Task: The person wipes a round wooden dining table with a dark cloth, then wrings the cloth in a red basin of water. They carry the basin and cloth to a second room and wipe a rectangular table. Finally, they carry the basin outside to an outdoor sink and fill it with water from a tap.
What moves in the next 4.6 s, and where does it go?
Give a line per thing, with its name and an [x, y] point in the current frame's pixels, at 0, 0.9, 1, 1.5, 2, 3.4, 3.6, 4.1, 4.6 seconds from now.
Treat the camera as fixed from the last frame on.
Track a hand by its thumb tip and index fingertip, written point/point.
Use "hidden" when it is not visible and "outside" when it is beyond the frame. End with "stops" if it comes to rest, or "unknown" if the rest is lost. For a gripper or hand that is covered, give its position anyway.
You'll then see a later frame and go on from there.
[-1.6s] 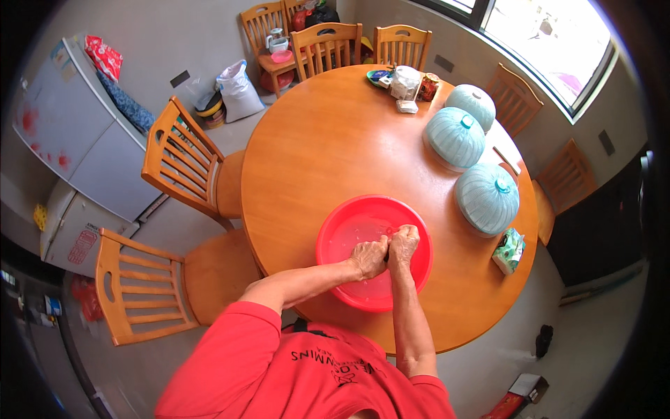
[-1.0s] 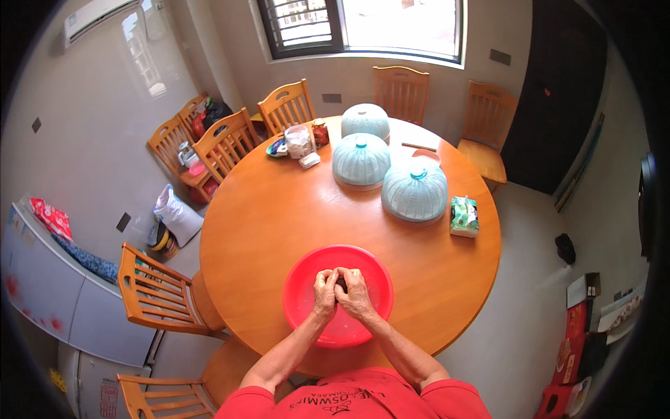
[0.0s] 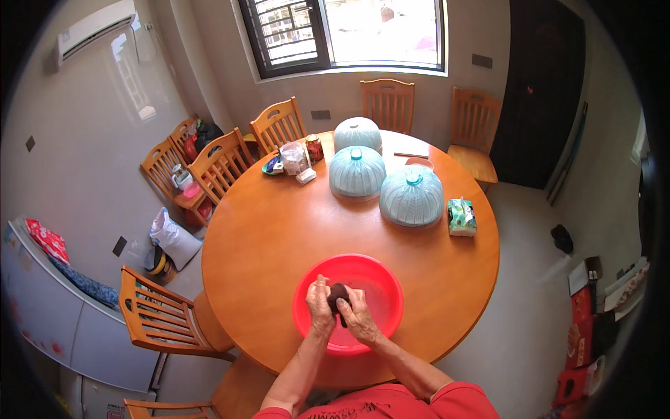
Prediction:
dark brown cloth: [338, 299] [403, 333] [425, 340] [535, 339] [543, 367] outside hidden [566, 409] [576, 393]
left hand: [317, 279]/[326, 285] [379, 306]/[393, 318] [407, 307]/[411, 320] [532, 330]/[533, 331] [547, 358]/[546, 357] outside [564, 417]/outside [576, 403]/[575, 400] [589, 380]/[586, 382]
right hand: [338, 302]/[340, 287] [410, 336]/[415, 317] [434, 350]/[446, 330] [547, 336]/[546, 333] [554, 368]/[551, 365] unknown

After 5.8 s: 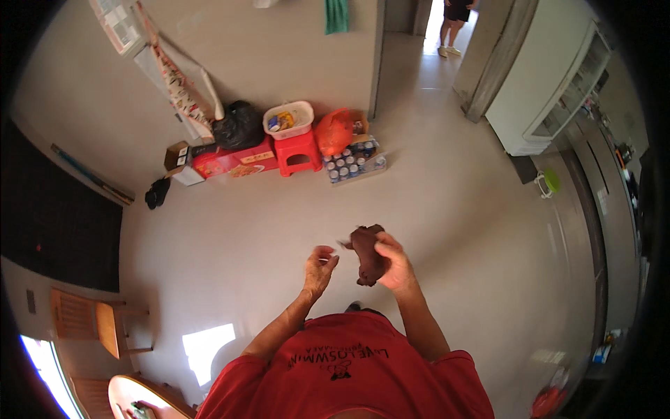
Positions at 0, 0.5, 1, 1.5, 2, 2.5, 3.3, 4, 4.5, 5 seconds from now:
dark brown cloth: [366, 252] [395, 248] [434, 213] [436, 228] [429, 240] [416, 246] [419, 228] [410, 229] [417, 247] [373, 274]
left hand: [337, 259]/[329, 252] [389, 232]/[399, 236] [426, 216]/[433, 216] [435, 228]/[446, 212] [425, 244]/[440, 237] [402, 243]/[403, 242] [408, 244]/[405, 238] [393, 251]/[405, 244] [428, 236]/[428, 234] [421, 288]/[430, 282]
right hand: [378, 245]/[370, 240] [402, 232]/[394, 233] [436, 203]/[443, 199] [442, 229]/[438, 214] [448, 249]/[443, 235] [432, 240]/[424, 231] [434, 227]/[432, 217] [418, 224]/[424, 215] [425, 247]/[426, 235] [406, 284]/[410, 268]

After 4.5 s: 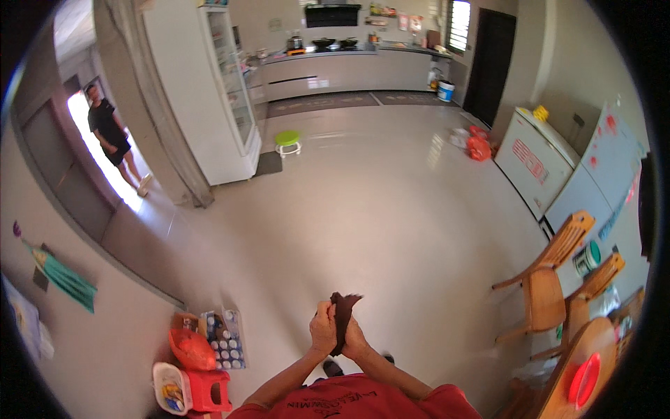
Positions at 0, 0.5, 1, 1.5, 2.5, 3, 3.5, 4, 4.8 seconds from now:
red plastic basin: [584, 380] [584, 380] [584, 380] [584, 380] [583, 382] [578, 382] [576, 370] [567, 331] [548, 269]
dark brown cloth: [341, 316] [365, 359] [500, 390] [533, 382] hidden hidden [565, 410] [562, 384] [563, 295]
left hand: [334, 306]/[331, 305] [384, 319]/[380, 310] [494, 394]/[497, 382] [511, 405]/[520, 396] [581, 376]/[570, 379] [567, 382]/[566, 378] [564, 369]/[562, 364] [543, 340]/[549, 334] [537, 298]/[534, 291]
right hand: [342, 309]/[330, 305] [377, 330]/[362, 326] [516, 381]/[511, 375] [535, 391]/[543, 384] unknown

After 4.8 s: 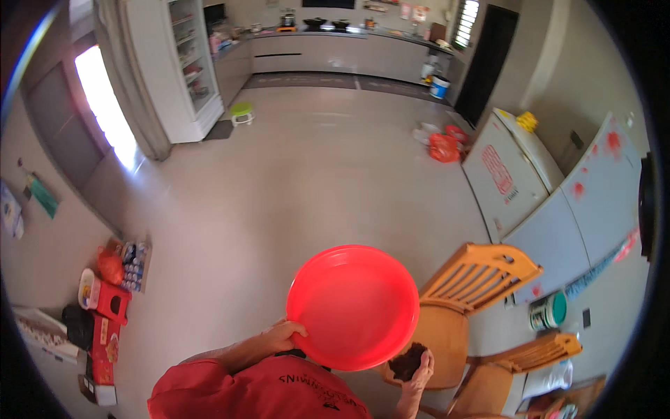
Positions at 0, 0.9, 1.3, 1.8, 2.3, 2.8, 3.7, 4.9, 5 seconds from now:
red plastic basin: [353, 307] [306, 155] [309, 109] [330, 78] [352, 62] [372, 52] [396, 46] [395, 40] [393, 39]
dark brown cloth: [407, 361] hidden hidden [358, 91] hidden hidden hidden hidden hidden
left hand: [305, 334]/[312, 324] [289, 193]/[292, 189] [293, 134]/[290, 133] [310, 95]/[310, 94] [336, 74]/[336, 74] [359, 60]/[360, 61] [387, 50]/[387, 52] stops
right hand: [424, 362]/[425, 352] [346, 170]/[348, 157] [341, 124]/[341, 119] [352, 93]/[358, 89] [370, 76]/[375, 74] [385, 62]/[391, 62] [406, 53]/[411, 53] [406, 46]/[407, 45] [404, 45]/[405, 44]

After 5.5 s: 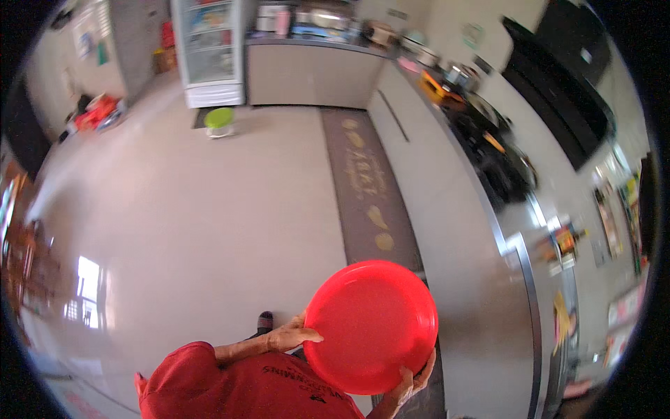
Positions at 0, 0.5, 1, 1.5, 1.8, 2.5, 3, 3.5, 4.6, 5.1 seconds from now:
red plastic basin: [371, 327] [229, 236] [142, 170] [119, 122] [119, 99] [134, 63] [145, 47] [159, 37] [206, 18] [230, 13]
left hand: [322, 338]/[327, 307] [192, 262]/[193, 231] [124, 197]/[124, 190] [106, 138]/[107, 141] [107, 114]/[108, 116] [123, 71]/[123, 73] [136, 53]/[136, 54] [150, 41]/[151, 41] [197, 23]/[200, 22] [222, 16]/[225, 15]
right hand: [405, 369]/[434, 347] [276, 265]/[299, 233] [173, 158]/[182, 140] [142, 106]/[146, 99] [137, 85]/[141, 79] [147, 56]/[151, 53] [157, 42]/[159, 39] [168, 34]/[172, 31] [208, 18]/[213, 15] [231, 12]/[236, 11]

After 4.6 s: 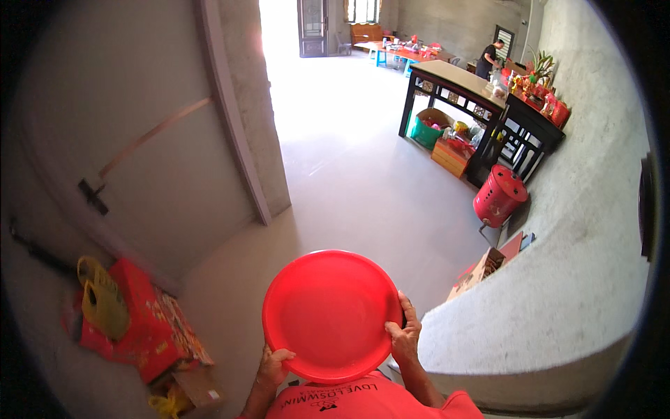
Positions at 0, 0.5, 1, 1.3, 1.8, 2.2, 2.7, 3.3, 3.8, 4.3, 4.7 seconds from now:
red plastic basin: [332, 315] [348, 195] [368, 134] [367, 108] [354, 85] [336, 78] [308, 73] [284, 75] [268, 88] [264, 96] [263, 100]
dark brown cloth: hidden hidden hidden hidden hidden hidden hidden [302, 71] [290, 75] stops
left hand: [291, 355]/[290, 334] [311, 223]/[313, 209] [346, 148]/[344, 146] [351, 118]/[349, 116] [344, 93]/[338, 95] [333, 87]/[331, 88] [306, 82]/[305, 82] [284, 82]/[281, 82] [267, 91]/[265, 92] [262, 99]/[260, 100] [261, 104]/[259, 105]
right hand: [390, 324]/[399, 294] [391, 204]/[400, 187] [398, 135]/[402, 127] [393, 110]/[396, 103] [375, 84]/[376, 78] [354, 73]/[352, 68] [321, 67]/[321, 67] [296, 68]/[296, 72] [289, 73]/[287, 76] stops

